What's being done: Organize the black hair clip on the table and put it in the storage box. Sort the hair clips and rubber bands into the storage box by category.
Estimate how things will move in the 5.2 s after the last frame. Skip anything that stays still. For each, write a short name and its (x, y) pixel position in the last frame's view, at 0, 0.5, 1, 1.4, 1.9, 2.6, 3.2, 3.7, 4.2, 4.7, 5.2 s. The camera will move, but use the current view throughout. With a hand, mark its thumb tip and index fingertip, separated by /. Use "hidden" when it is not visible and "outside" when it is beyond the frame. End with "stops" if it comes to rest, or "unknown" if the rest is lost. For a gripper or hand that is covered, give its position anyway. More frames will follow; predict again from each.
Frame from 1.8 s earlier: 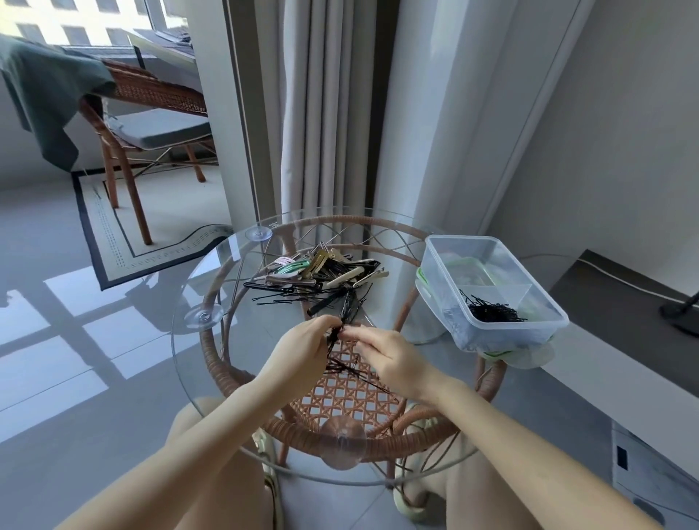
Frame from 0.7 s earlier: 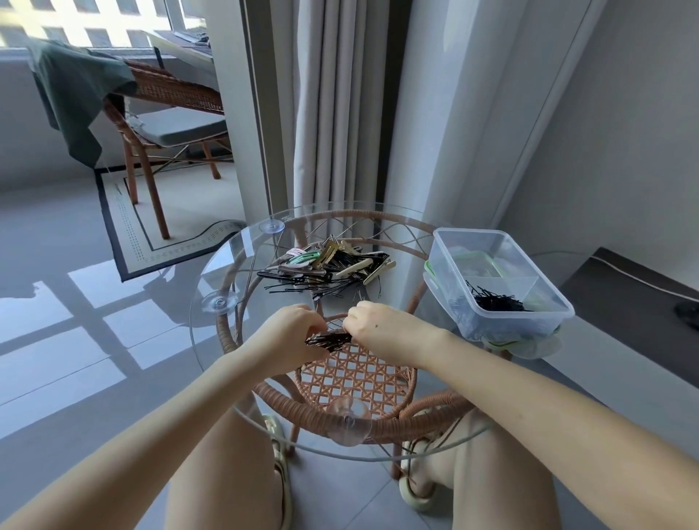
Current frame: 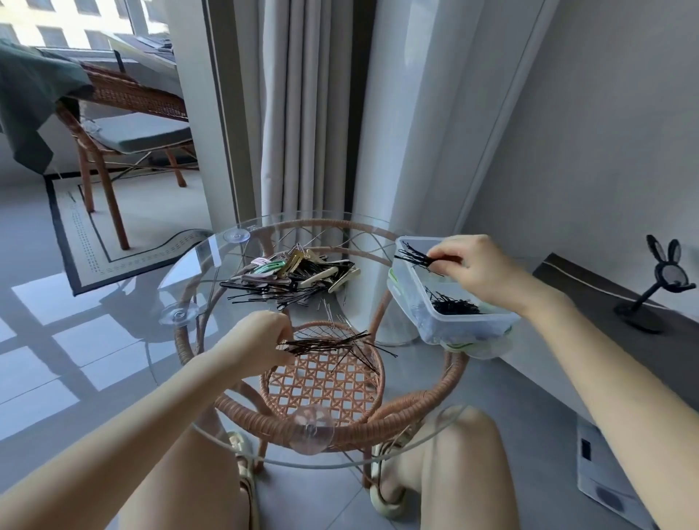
clear plastic storage box: (450, 297) (450, 297) (450, 297) (450, 297) (450, 297) (450, 297) (450, 297) (450, 297) (450, 297) (450, 297) (444, 282)
green-rimmed clear lid: (457, 332) (457, 332) (457, 332) (457, 332) (457, 332) (457, 332) (457, 332) (457, 332) (457, 332) (457, 332) (438, 328)
bunch of black bobby pins: (416, 257) (448, 298) hidden hidden hidden hidden hidden hidden hidden hidden hidden
small bunch of black bobby pins: (306, 346) (305, 339) (305, 332) (283, 302) (331, 261) (461, 304) hidden hidden hidden hidden hidden
small bunch of black bobby pins: (349, 343) (349, 343) (343, 336) (323, 333) (427, 249) hidden hidden hidden hidden hidden hidden
pile of assorted hair clips and pins: (293, 275) (293, 275) (293, 275) (293, 275) (293, 275) (293, 275) (293, 275) (293, 275) (286, 278) (295, 328) (304, 331)
right hand: (428, 263)/(422, 260) (448, 286)/(455, 287) (336, 350)/(352, 322) (350, 326)/(340, 330) (436, 258)/(441, 263) (509, 270)/(493, 276) (380, 329)/(371, 320) (301, 308)/(310, 277) (297, 244)/(297, 244) (323, 279)/(317, 282) (424, 291)/(411, 276)

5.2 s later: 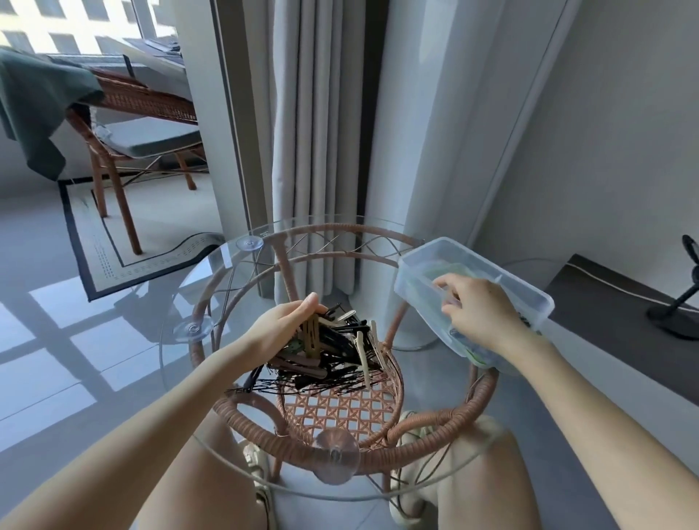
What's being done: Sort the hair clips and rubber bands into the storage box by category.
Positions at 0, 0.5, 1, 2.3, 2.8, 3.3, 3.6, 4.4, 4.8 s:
green-rimmed clear lid: (464, 341) (485, 342) stops
pile of assorted hair clips and pins: (325, 350) (331, 366) stops
tan hair clips: (310, 334) (310, 334) (309, 318) (431, 281) (427, 285) (427, 285) hidden hidden hidden
slim hair clips: hidden (347, 324) (360, 315) (459, 301) hidden hidden hidden hidden hidden
bunch of black hair clips: hidden hidden hidden hidden (331, 334) (324, 327) (374, 272) (436, 290) (436, 290)
pink and green hair clips: hidden (293, 367) (293, 367) (293, 367) (293, 367) (297, 349) (301, 354) (304, 355) (325, 309)
left hand: (316, 292)/(334, 309) (327, 325)/(324, 314) (314, 314)/(318, 308) (440, 266)/(440, 260) (315, 320)/(317, 293) (292, 354)/(297, 329) (296, 360)/(302, 334) (296, 356)/(292, 349) (318, 323)/(317, 324)
right hand: (450, 303)/(434, 286) (344, 351)/(363, 306) (354, 322)/(351, 305) (487, 263)/(480, 276) (338, 346)/(339, 298) (329, 331)/(320, 319) (361, 283)/(356, 270) (383, 323)/(385, 308) (392, 336)/(406, 354)

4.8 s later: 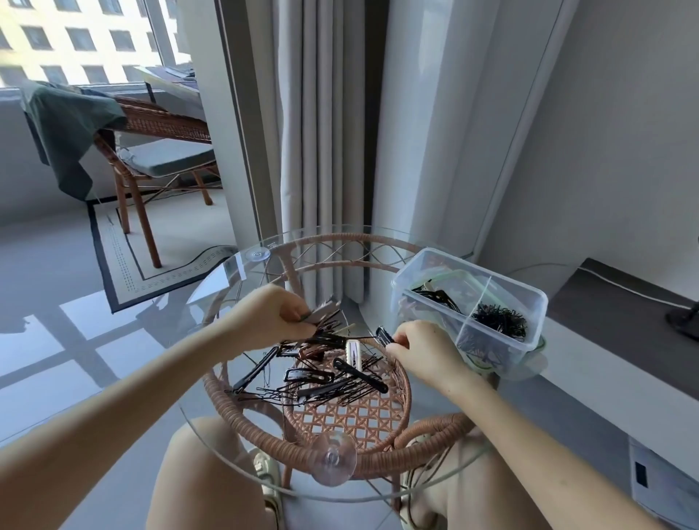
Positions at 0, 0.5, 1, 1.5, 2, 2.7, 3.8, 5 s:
pink and green hair clips: (322, 315) (430, 275) hidden hidden hidden hidden hidden hidden
black hair clip: (384, 337) (455, 284) hidden hidden hidden hidden hidden hidden
bunch of dark hair clips: hidden hidden (322, 336) (324, 325) (437, 237) (451, 299) hidden hidden
long dark hair clip: hidden hidden hidden (303, 341) (318, 324) (427, 279) hidden hidden
long black hair clip: (256, 369) (256, 369) (256, 369) (256, 369) (256, 369) hidden (271, 336) (425, 278)
brown and black hair clips: hidden hidden (361, 379) (361, 379) (361, 379) (361, 379) (327, 358) (442, 294)
cream and black snap clips: (353, 354) (353, 354) (353, 354) (353, 354) (353, 354) (353, 354) hidden (363, 367)
left hand: (316, 329)/(315, 330) (442, 264)/(422, 275) (294, 335)/(300, 305) (302, 343)/(301, 337) (297, 323)/(295, 322) (444, 262)/(420, 273) (263, 354)/(260, 359) (334, 364)/(333, 350)
right hand: (391, 342)/(404, 359) (460, 266)/(462, 293) (321, 346)/(330, 294) (311, 344)/(319, 338) (410, 238)/(423, 255) (484, 263)/(479, 270) (338, 365)/(340, 357) (370, 350)/(365, 339)

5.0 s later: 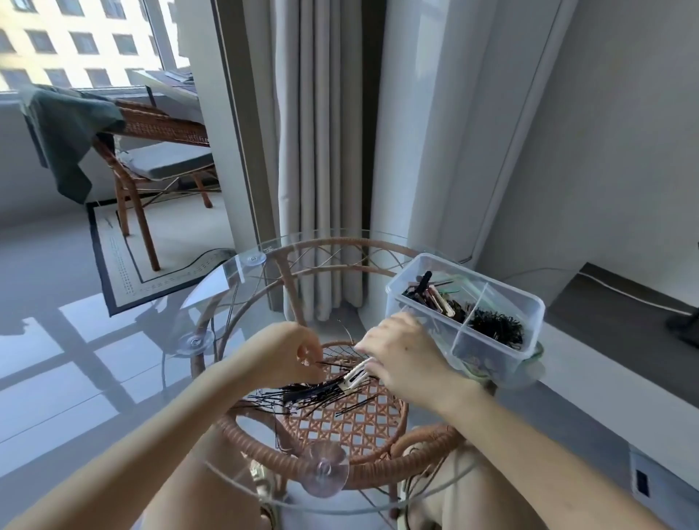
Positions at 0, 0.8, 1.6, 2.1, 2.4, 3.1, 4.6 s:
pile of assorted hair clips and pins: (311, 391) (311, 391) (311, 391) (311, 391) (311, 391) (332, 386) (309, 382)
cream and black snap clips: (356, 375) (293, 362) (367, 325) (436, 290) (434, 291) hidden hidden
pointed black hair clip: (317, 365) (256, 340) (299, 357) (421, 253) (418, 288) hidden hidden
left hand: (327, 372)/(327, 357) (253, 342)/(253, 345) (306, 373)/(299, 370) (413, 264)/(410, 272) (331, 272)/(332, 288) (312, 341)/(305, 326) (313, 403)/(302, 339)
right hand: (364, 357)/(359, 346) (279, 373)/(304, 366) (356, 320)/(378, 336) (433, 264)/(445, 286) (417, 312)/(403, 313) (349, 317)/(350, 305) (328, 369)/(327, 369)

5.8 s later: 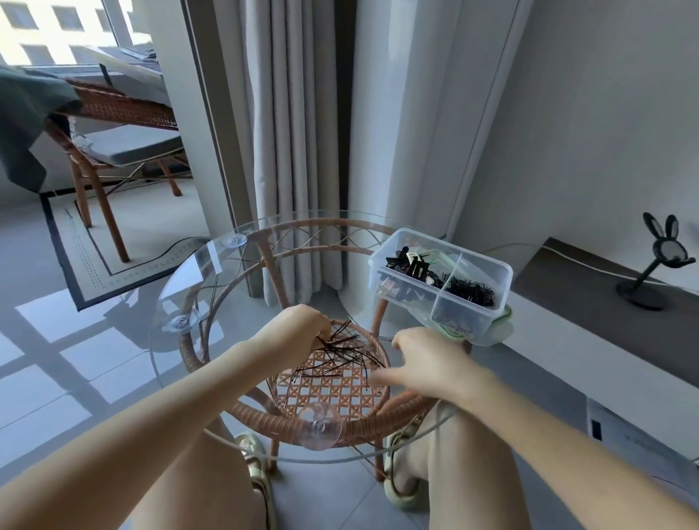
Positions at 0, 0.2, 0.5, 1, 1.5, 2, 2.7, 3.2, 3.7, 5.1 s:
pile of assorted hair clips and pins: (341, 352) (327, 349) (309, 344) (330, 329) (481, 290) hidden hidden hidden hidden hidden
few black bobby pins: hidden (321, 324) (291, 308) (294, 283) (414, 231) (478, 291) hidden hidden hidden hidden
few black bobby pins: hidden hidden hidden (322, 351) (322, 351) (322, 351) (322, 351) (301, 354) (325, 372) (439, 295)
left hand: (319, 336)/(327, 330) (318, 323)/(322, 318) (296, 300)/(298, 297) (297, 286)/(298, 279) (414, 238)/(417, 234) (469, 281)/(470, 284) (318, 326)/(313, 308) (280, 341)/(298, 330) (268, 359)/(269, 368) (294, 321)/(299, 319)
right hand: (362, 377)/(397, 365) (315, 383)/(357, 338) (315, 354)/(323, 337) (333, 326)/(336, 331) (475, 275)/(482, 278) (541, 246)/(536, 265) (367, 358)/(380, 308) (308, 337)/(296, 316) (339, 366)/(361, 366) (429, 286)/(428, 295)

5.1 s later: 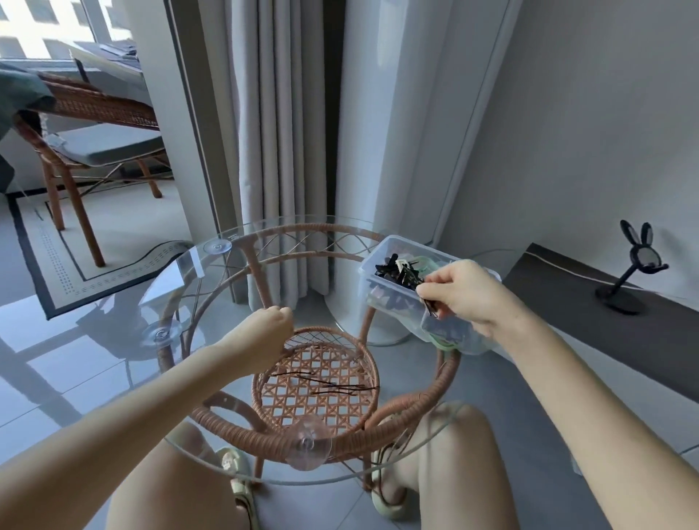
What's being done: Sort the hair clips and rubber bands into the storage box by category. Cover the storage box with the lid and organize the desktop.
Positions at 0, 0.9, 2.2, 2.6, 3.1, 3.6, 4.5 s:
clear plastic storage box: (424, 290) (424, 290) (424, 290) (424, 290) (429, 290) (431, 294) (317, 345)
green-rimmed clear lid: (430, 328) (430, 328) (430, 328) (430, 328) (430, 328) (430, 328) (439, 296)
few long black hairpins: (328, 384) (328, 384) (436, 278) hidden hidden hidden hidden
single black hairpin: hidden hidden (359, 391) (363, 392) (365, 393) (369, 365) (375, 314)
left hand: (283, 330)/(288, 329) (405, 266)/(397, 284) (330, 368)/(337, 371) (365, 342)/(370, 348) (366, 387)/(366, 378) (348, 367)/(360, 357) (375, 305)/(370, 305)
right hand: (421, 295)/(420, 304) (446, 296)/(446, 305) (450, 279)/(453, 289) (494, 274)/(485, 279) (455, 302)/(457, 297) (459, 320)/(470, 329) (423, 334)/(439, 331)

